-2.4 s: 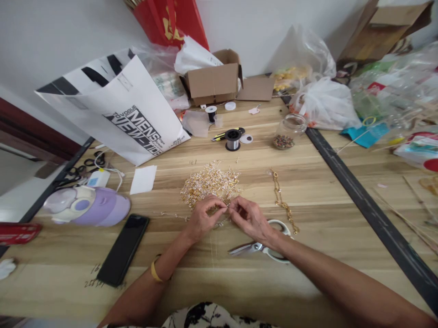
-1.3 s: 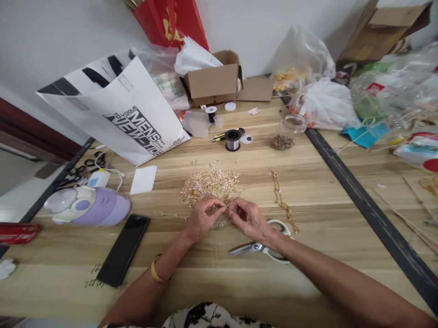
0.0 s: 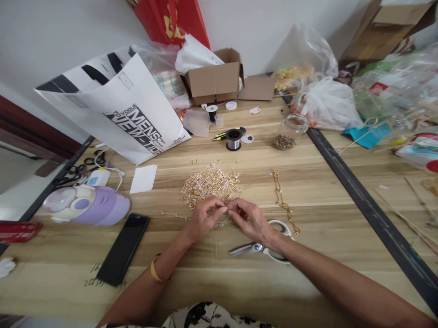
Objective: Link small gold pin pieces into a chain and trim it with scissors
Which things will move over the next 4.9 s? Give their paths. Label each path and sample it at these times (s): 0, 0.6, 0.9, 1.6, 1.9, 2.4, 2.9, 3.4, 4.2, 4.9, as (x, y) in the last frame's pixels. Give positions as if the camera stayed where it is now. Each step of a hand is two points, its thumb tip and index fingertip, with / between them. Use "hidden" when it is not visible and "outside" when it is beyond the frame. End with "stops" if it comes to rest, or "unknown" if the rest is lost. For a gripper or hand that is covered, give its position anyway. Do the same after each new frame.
short chain of small gold pins: (228, 210) (227, 210) (226, 210) (229, 204) (228, 205) (226, 211) (226, 210) (228, 206) (236, 195) (236, 195)
left hand: (227, 209)/(226, 212) (226, 208)/(225, 214) (226, 209)/(225, 215) (225, 212)/(221, 219) (224, 211)/(220, 218) (224, 211)/(222, 217) (224, 209)/(222, 216) (228, 216)/(225, 217) (224, 217)/(225, 220) (227, 218)/(230, 218)
right hand: (229, 212)/(229, 215) (229, 213)/(229, 217) (228, 214)/(228, 216) (231, 201)/(234, 207) (230, 203)/(232, 205) (227, 215)/(227, 215) (227, 214)/(226, 213) (230, 209)/(231, 211) (238, 195)/(239, 197) (238, 195)/(240, 198)

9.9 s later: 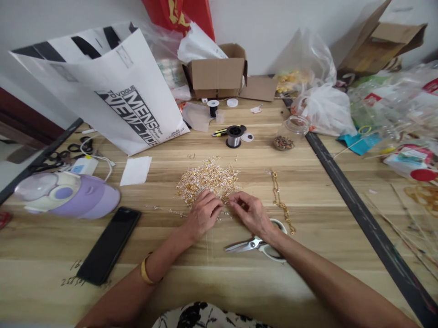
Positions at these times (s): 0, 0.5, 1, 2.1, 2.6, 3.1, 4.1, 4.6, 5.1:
left hand: (223, 207)/(223, 210) (220, 209)/(223, 210) (224, 215)/(228, 216) (225, 210)/(226, 212) (224, 208)/(226, 210) (225, 209)/(227, 210) (224, 210)/(229, 209) (229, 215)/(230, 216) (232, 218)/(231, 220)
right hand: (232, 204)/(229, 205) (232, 203)/(228, 203) (232, 203)/(229, 204) (233, 202)/(229, 202) (233, 201)/(229, 201) (234, 198)/(230, 195) stops

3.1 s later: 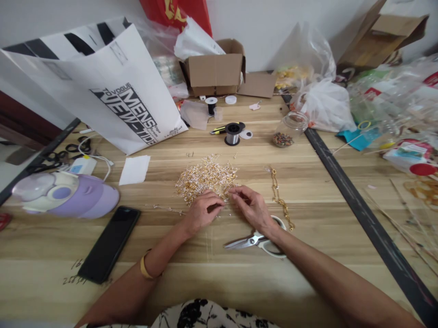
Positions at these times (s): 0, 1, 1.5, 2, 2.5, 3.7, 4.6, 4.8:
short chain of small gold pins: (229, 192) (229, 191) (229, 192) (228, 193) (228, 196) (222, 202) stops
left hand: (224, 206)/(226, 208) (223, 208)/(228, 207) (228, 212)/(229, 213) (231, 215)/(230, 218) (219, 205)/(219, 207) (217, 204)/(217, 209) (220, 203)/(222, 207) (220, 204)/(222, 208)
right hand: (233, 196)/(229, 193) (234, 195)/(229, 192) (234, 196)/(229, 194) (233, 197)/(229, 194) (232, 199)/(228, 197) (228, 204)/(224, 207) stops

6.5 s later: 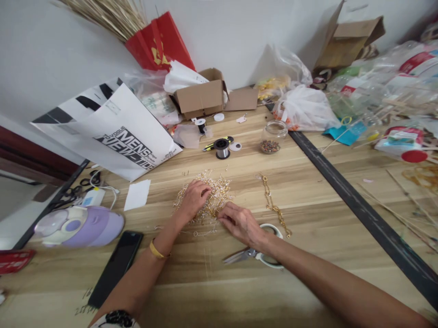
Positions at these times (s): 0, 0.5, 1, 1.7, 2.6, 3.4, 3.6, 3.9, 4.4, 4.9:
small gold pin piece: hidden hidden hidden hidden hidden hidden hidden hidden (209, 193) (204, 204)
left hand: (210, 191)/(212, 194) (212, 190)/(212, 193) (209, 190)/(211, 191) (208, 190)/(209, 191) (214, 194)/(215, 197) (213, 194)/(214, 198) (213, 194)/(214, 198) (213, 194)/(214, 197) (209, 193)/(209, 196) (203, 206)/(206, 206)

